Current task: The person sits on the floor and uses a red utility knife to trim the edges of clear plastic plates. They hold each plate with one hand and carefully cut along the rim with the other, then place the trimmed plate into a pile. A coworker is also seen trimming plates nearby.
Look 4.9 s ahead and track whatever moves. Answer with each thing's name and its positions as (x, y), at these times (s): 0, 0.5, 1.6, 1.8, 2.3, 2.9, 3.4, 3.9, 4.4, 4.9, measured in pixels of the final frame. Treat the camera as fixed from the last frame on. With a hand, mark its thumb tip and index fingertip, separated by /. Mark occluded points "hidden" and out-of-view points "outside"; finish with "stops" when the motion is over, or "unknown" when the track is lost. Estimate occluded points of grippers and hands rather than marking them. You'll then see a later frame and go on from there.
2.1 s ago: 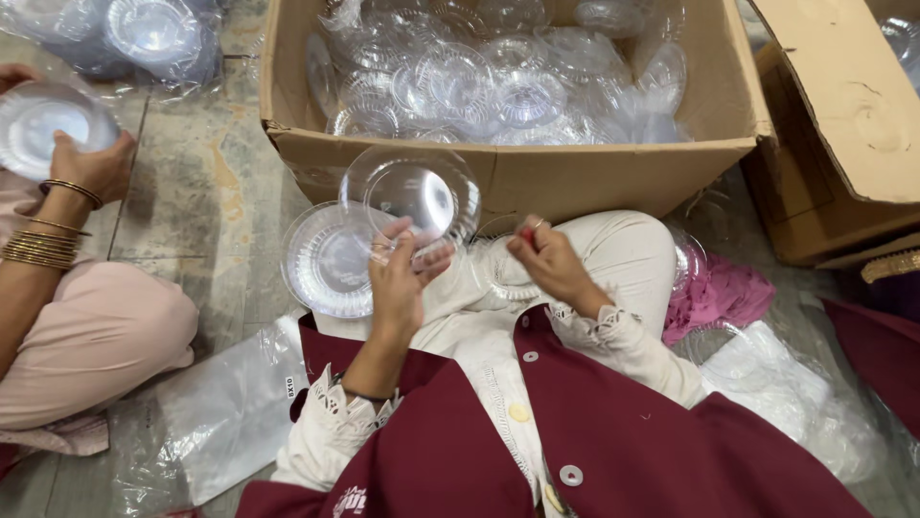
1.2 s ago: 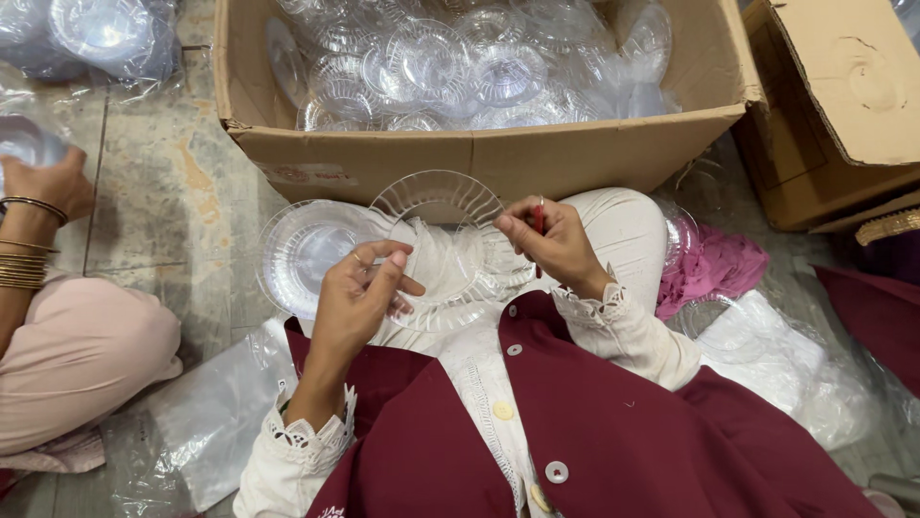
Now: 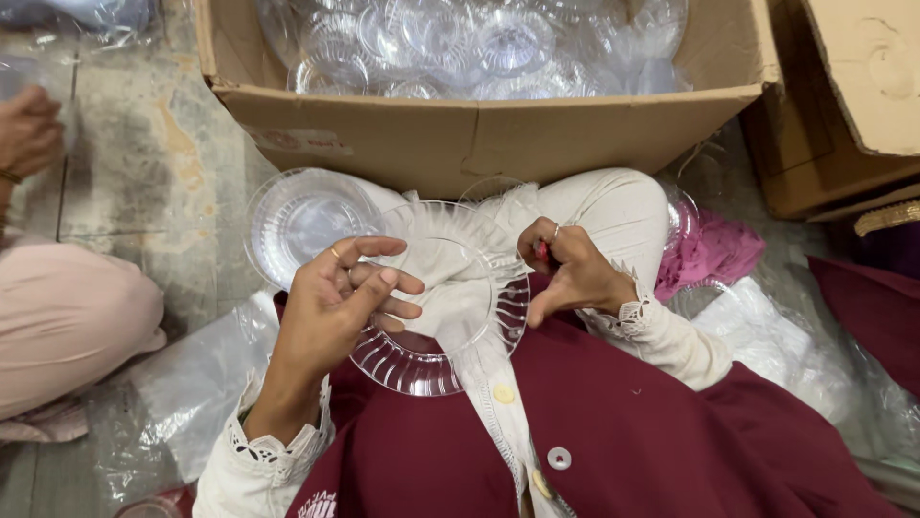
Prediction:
red utility knife: (542, 250) (529, 277) (517, 183) (512, 180) (577, 198) (580, 234) (568, 239) (576, 224) (590, 209) (606, 217)
clear plastic plate: hidden hidden (282, 213) (383, 195) (468, 173) (462, 193) (478, 206) (489, 184) (520, 162) (481, 200)
left hand: (386, 273)/(396, 250) (387, 276)/(394, 251) (204, 216)/(205, 212) (295, 183)/(297, 181) (440, 203)/(431, 159) (445, 224)/(458, 219) (462, 244)/(473, 242) (477, 207)/(480, 197) (501, 205)/(493, 170) (456, 224)/(465, 215)
right hand: (532, 325)/(530, 255) (527, 322)/(528, 282) (497, 189)/(502, 182) (484, 188)/(478, 178) (544, 182)/(540, 192) (557, 280)/(564, 222) (544, 293)/(563, 236) (551, 223)/(560, 224) (560, 202)/(562, 206) (581, 208)/(577, 209)

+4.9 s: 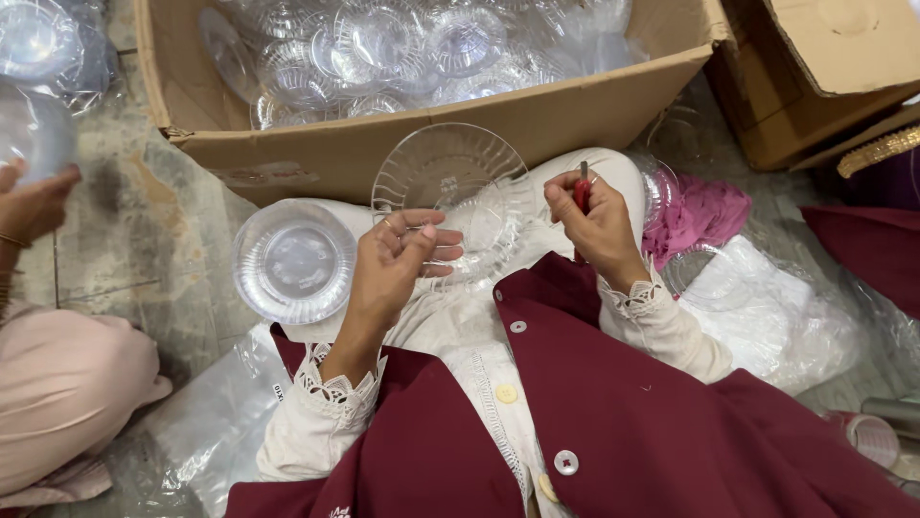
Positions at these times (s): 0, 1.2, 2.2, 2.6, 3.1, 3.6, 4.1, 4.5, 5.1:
red utility knife: (581, 196) (530, 198) (529, 197) (515, 213) (516, 213) (512, 214) (506, 214) (501, 214) (527, 204)
clear plastic plate: hidden hidden (287, 265) (287, 274) (245, 266) (431, 250) (393, 204) (405, 205) (428, 204)
left hand: (430, 229)/(440, 218) (343, 233)/(342, 223) (224, 258)/(215, 270) (205, 271)/(211, 289) (162, 278)/(187, 282) (366, 228)/(379, 220) (357, 232)/(375, 220) (368, 233)/(385, 220) (393, 231)/(397, 218)
right hand: (554, 192)/(551, 193) (501, 205)/(496, 196) (509, 207)/(526, 196) (497, 224)/(509, 205) (496, 224)/(508, 201) (481, 217)/(477, 218) (543, 179)/(520, 174) (470, 275)/(497, 217) (498, 212)/(500, 204)

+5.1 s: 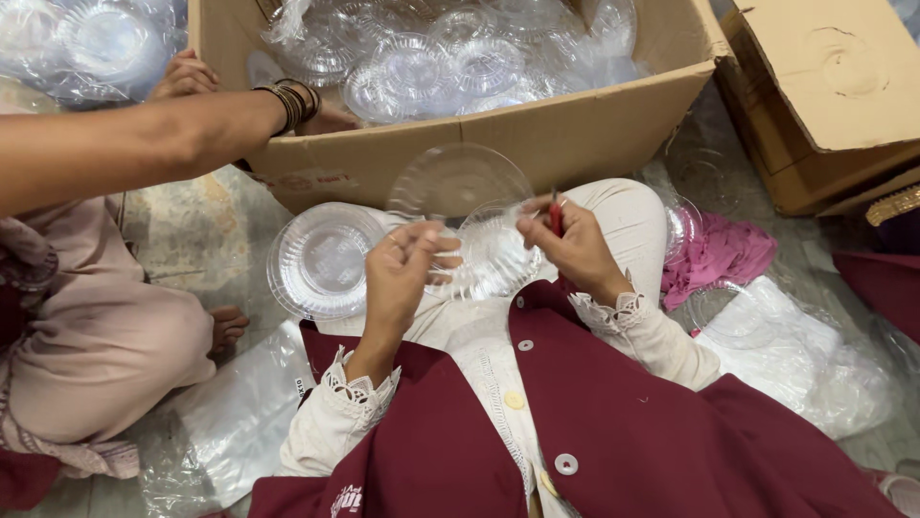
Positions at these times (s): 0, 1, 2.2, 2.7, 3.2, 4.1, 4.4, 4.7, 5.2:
red utility knife: (555, 219) (591, 209) (494, 230) (605, 202) (586, 209) (609, 225) (552, 237) (548, 228) (574, 242)
clear plastic plate: (461, 216) (653, 229) hidden hidden hidden hidden hidden hidden hidden
clear plastic plate: hidden hidden (400, 252) (523, 158) hidden hidden hidden hidden hidden
clear plastic plate: hidden hidden (384, 239) (305, 227) (399, 219) (519, 196) hidden hidden hidden
clear plastic plate: hidden hidden hidden hidden hidden (331, 268) (319, 271) (342, 242) (488, 234)
left hand: (430, 232)/(434, 223) (308, 267)/(279, 268) (318, 232)/(325, 236) (237, 241)/(244, 246) (332, 220)/(338, 226) (301, 258)/(273, 255) (253, 252)/(255, 254) (273, 234)/(282, 237) (413, 208)/(433, 212)
right hand: (527, 224)/(529, 218) (560, 212)/(587, 185) (470, 234)/(466, 233) (580, 185)/(576, 184) (559, 205)/(566, 192) (584, 222)/(579, 220) (537, 234)/(544, 226) (525, 232)/(522, 229) (546, 241)/(539, 245)

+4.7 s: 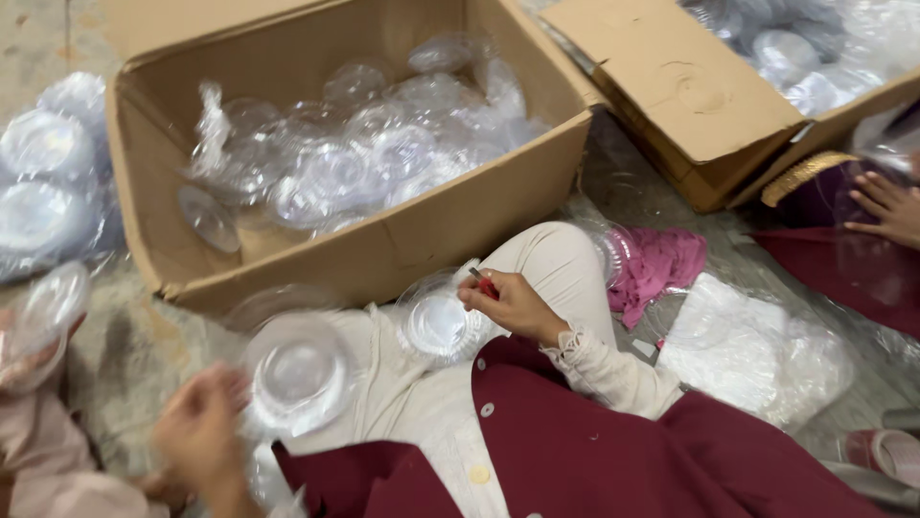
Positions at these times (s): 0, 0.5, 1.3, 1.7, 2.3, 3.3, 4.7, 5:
red utility knife: (486, 286) (510, 296) (512, 294) (498, 299) (520, 269) (499, 284) (446, 307) (481, 278)
clear plastic plate: (287, 353) (427, 309) (419, 291) (407, 279) (429, 264) (410, 277) (353, 277) (364, 304)
left hand: (211, 366)/(223, 365) (347, 305)/(371, 301) (373, 320)/(384, 299) (379, 320)/(398, 294) (361, 281)/(381, 263) (389, 307)/(400, 291) (351, 323)/(359, 304) (348, 336)/(332, 303)
right hand: (464, 296)/(463, 293) (484, 302)/(480, 306) (483, 294)/(481, 298) (475, 292)/(470, 295) (494, 274)/(489, 270) (475, 286)/(477, 291) (419, 341)/(436, 309) (475, 296)/(469, 280)

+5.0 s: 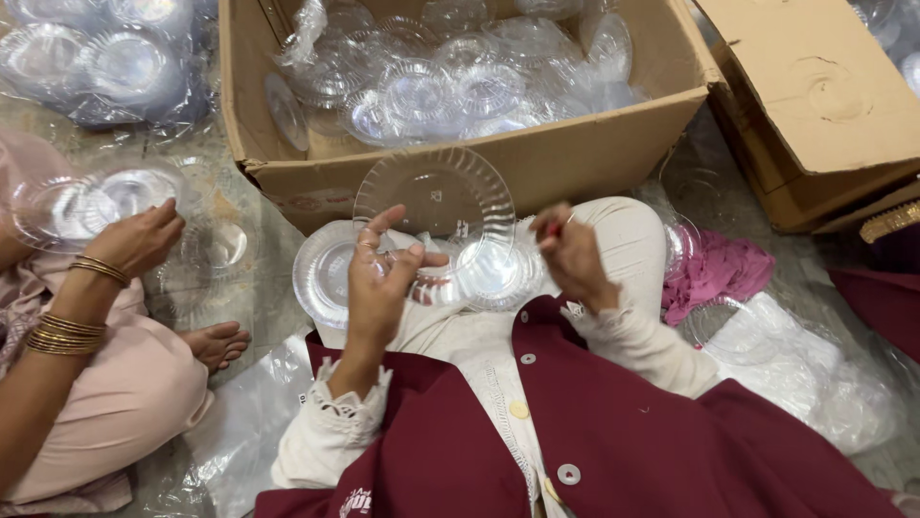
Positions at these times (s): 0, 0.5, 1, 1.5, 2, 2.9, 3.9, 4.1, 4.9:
red utility knife: (551, 230) (537, 256) (537, 266) (541, 295) (538, 282) (541, 246) (541, 246) (535, 258) (540, 254)
clear plastic plate: (436, 224) (450, 291) (451, 286) (455, 291) (454, 278) (449, 216) (452, 224) stops
left hand: (416, 249)/(405, 216) (421, 300)/(427, 258) (424, 296)/(428, 253) (423, 301)/(426, 258) (418, 291)/(417, 245) (440, 242)/(448, 224) (437, 249)/(449, 240) stops
right hand: (543, 245)/(535, 231) (531, 324)/(531, 257) (538, 308)/(530, 269) (529, 330)/(542, 299) (533, 309)/(544, 290) (518, 240)/(520, 247) (521, 293)/(539, 249) (516, 283)/(534, 260) (519, 277)/(534, 255)

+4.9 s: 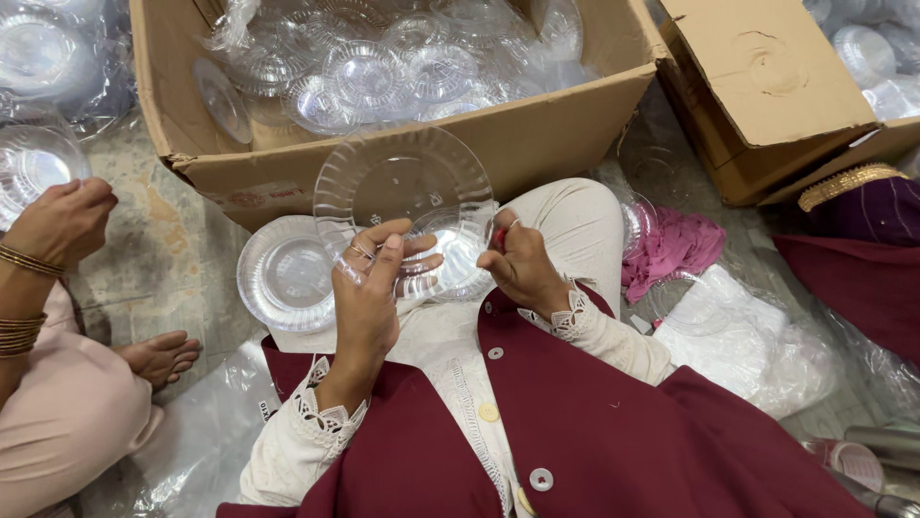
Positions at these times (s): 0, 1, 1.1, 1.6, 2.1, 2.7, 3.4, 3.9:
red utility knife: (499, 239) (517, 221) (530, 212) (497, 200) (467, 221) (445, 226) (489, 214) (488, 229)
clear plastic plate: (404, 213) (435, 204) (457, 204) hidden hidden hidden hidden hidden
clear plastic plate: hidden hidden hidden (317, 263) (308, 266) (379, 255) (364, 221) (405, 267)
left hand: (393, 238)/(405, 226) (426, 238)/(438, 228) (443, 250)/(452, 247) (272, 263)/(257, 265) (240, 269)/(239, 266) (307, 237)/(315, 241) (342, 249)/(360, 237) (365, 273)/(385, 274)
right hand: (478, 264)/(494, 240) (490, 223)/(494, 212) (505, 216)/(509, 208) (474, 214)/(488, 190) (447, 233)/(455, 207) (422, 242)/(419, 236) (485, 201)/(463, 205) (473, 238)/(465, 230)

